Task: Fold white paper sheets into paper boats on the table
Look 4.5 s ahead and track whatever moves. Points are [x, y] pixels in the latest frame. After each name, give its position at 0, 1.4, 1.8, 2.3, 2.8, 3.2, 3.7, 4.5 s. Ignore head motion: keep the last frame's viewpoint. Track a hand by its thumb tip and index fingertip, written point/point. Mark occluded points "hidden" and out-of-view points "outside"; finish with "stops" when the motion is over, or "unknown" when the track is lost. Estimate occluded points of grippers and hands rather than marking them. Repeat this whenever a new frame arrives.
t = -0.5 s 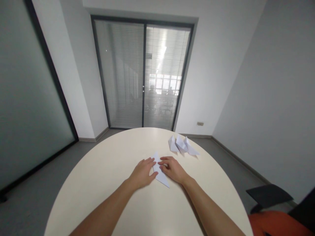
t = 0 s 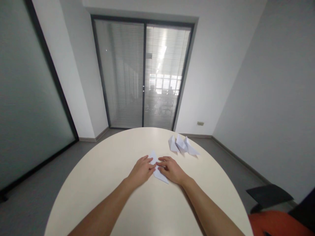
white paper boat / sheet: [157, 168] [154, 161] [153, 160] [152, 156] [153, 158] [156, 162] stops
left hand: [155, 168]/[157, 167] [153, 166]/[152, 158] [152, 166]/[152, 160] [155, 168]/[155, 160] [157, 172]/[157, 164] [158, 172]/[160, 166] [156, 169]/[157, 165] [145, 161]/[143, 155]
right hand: [159, 168]/[155, 164] [160, 168]/[159, 164] [160, 168]/[159, 163] [164, 161]/[163, 161] [165, 162]/[166, 164] [163, 163]/[165, 159] [168, 162]/[167, 161] [168, 163]/[164, 162]

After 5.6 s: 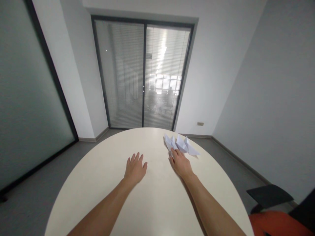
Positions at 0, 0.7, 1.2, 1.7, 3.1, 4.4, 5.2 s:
white paper boat / sheet: [168, 144] [165, 143] [166, 145] [167, 145] [167, 145] [167, 145] [146, 156]
right hand: [171, 156]/[171, 149] [170, 158]/[168, 151] [171, 159]/[170, 149] [171, 159]/[170, 152] [157, 171]/[158, 158] [169, 156]/[167, 152] [159, 165]/[155, 162]

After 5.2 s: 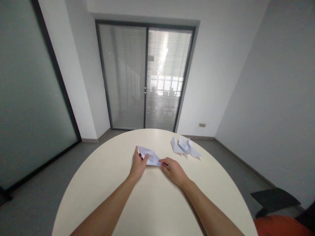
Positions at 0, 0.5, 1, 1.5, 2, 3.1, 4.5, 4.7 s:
white paper boat / sheet: [150, 157] [152, 157] [156, 158] [163, 157] [163, 158] [157, 157] stops
left hand: [148, 153]/[139, 145] [148, 153]/[141, 145] [146, 153]/[140, 146] [151, 157]/[150, 150] [150, 153]/[149, 156] [142, 150]/[142, 153] stops
right hand: [163, 166]/[158, 163] [162, 163]/[164, 166] [170, 155]/[169, 157] [177, 151]/[176, 152] [177, 151]/[177, 151] [170, 156]/[169, 157] [166, 165]/[168, 153] [167, 161]/[166, 154]

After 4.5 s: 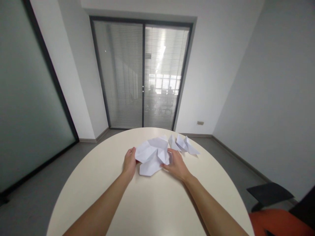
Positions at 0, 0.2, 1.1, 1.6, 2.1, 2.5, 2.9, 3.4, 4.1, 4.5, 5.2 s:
white paper boat / sheet: [153, 156] [154, 157] [153, 167] [155, 171] [152, 168] [153, 172] stops
white paper boat / sheet: [173, 143] [173, 143] [173, 143] [173, 143] [174, 144] [153, 145] [147, 149] [152, 155] [153, 156] [149, 156] [161, 155]
left hand: [136, 147]/[137, 149] [138, 147]/[138, 150] [125, 148]/[126, 149] [155, 168]/[153, 156] [153, 170]/[151, 158] [151, 155]/[144, 148] [149, 153]/[147, 148] [151, 153]/[150, 150] [153, 154]/[152, 153] [147, 157]/[146, 151] [149, 154]/[141, 143]
right hand: [163, 164]/[166, 151] [164, 160]/[164, 153] [168, 159]/[167, 153] [174, 155]/[173, 150] [176, 155]/[173, 151] [167, 161]/[159, 155] [163, 163]/[156, 162] [161, 160]/[158, 158] [159, 163]/[158, 158] [161, 161]/[159, 161] [175, 149]/[173, 150]

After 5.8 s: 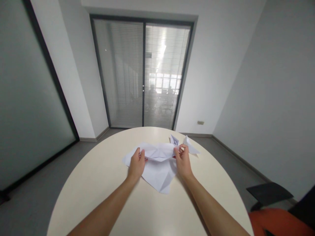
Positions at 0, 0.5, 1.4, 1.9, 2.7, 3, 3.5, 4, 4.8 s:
white paper boat / sheet: [159, 153] [156, 151] [154, 150] [151, 149] [156, 159] [157, 152] [150, 156] [154, 167] [148, 161]
left hand: [146, 150]/[144, 155] [141, 149]/[141, 154] [136, 149]/[136, 149] [134, 149]/[137, 147] [143, 150]/[145, 148] [139, 148]/[142, 146] [127, 148]/[129, 145] unknown
right hand: [176, 148]/[177, 148] [171, 154]/[166, 151] [173, 149]/[172, 151] [177, 148]/[176, 151] [166, 156]/[167, 147] [172, 150]/[168, 150] [172, 153]/[170, 147] [174, 154]/[176, 150] [176, 153]/[173, 149]

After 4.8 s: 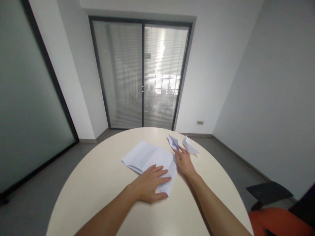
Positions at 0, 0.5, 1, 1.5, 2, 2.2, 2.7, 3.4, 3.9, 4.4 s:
white paper boat / sheet: [150, 163] [149, 161] [154, 173] stops
white paper boat / sheet: [173, 143] [167, 146] [154, 154] [155, 156] [163, 159] [166, 157] [168, 160] [164, 160] [156, 155] [157, 154]
left hand: [167, 198]/[173, 181] [165, 175]/[165, 162] [148, 151]/[146, 148] [150, 152]/[149, 150] [147, 151]/[138, 144] [156, 162]/[151, 151] [157, 163]/[158, 157] [150, 154]/[150, 158] [138, 148]/[140, 150] unknown
right hand: [176, 154]/[173, 150] [177, 150]/[176, 146] [165, 156]/[164, 150] [166, 154]/[165, 153] [175, 148]/[173, 151] [182, 144]/[179, 145] [183, 144]/[181, 146] [179, 147]/[181, 146] [170, 151]/[171, 154] [172, 152]/[173, 152]

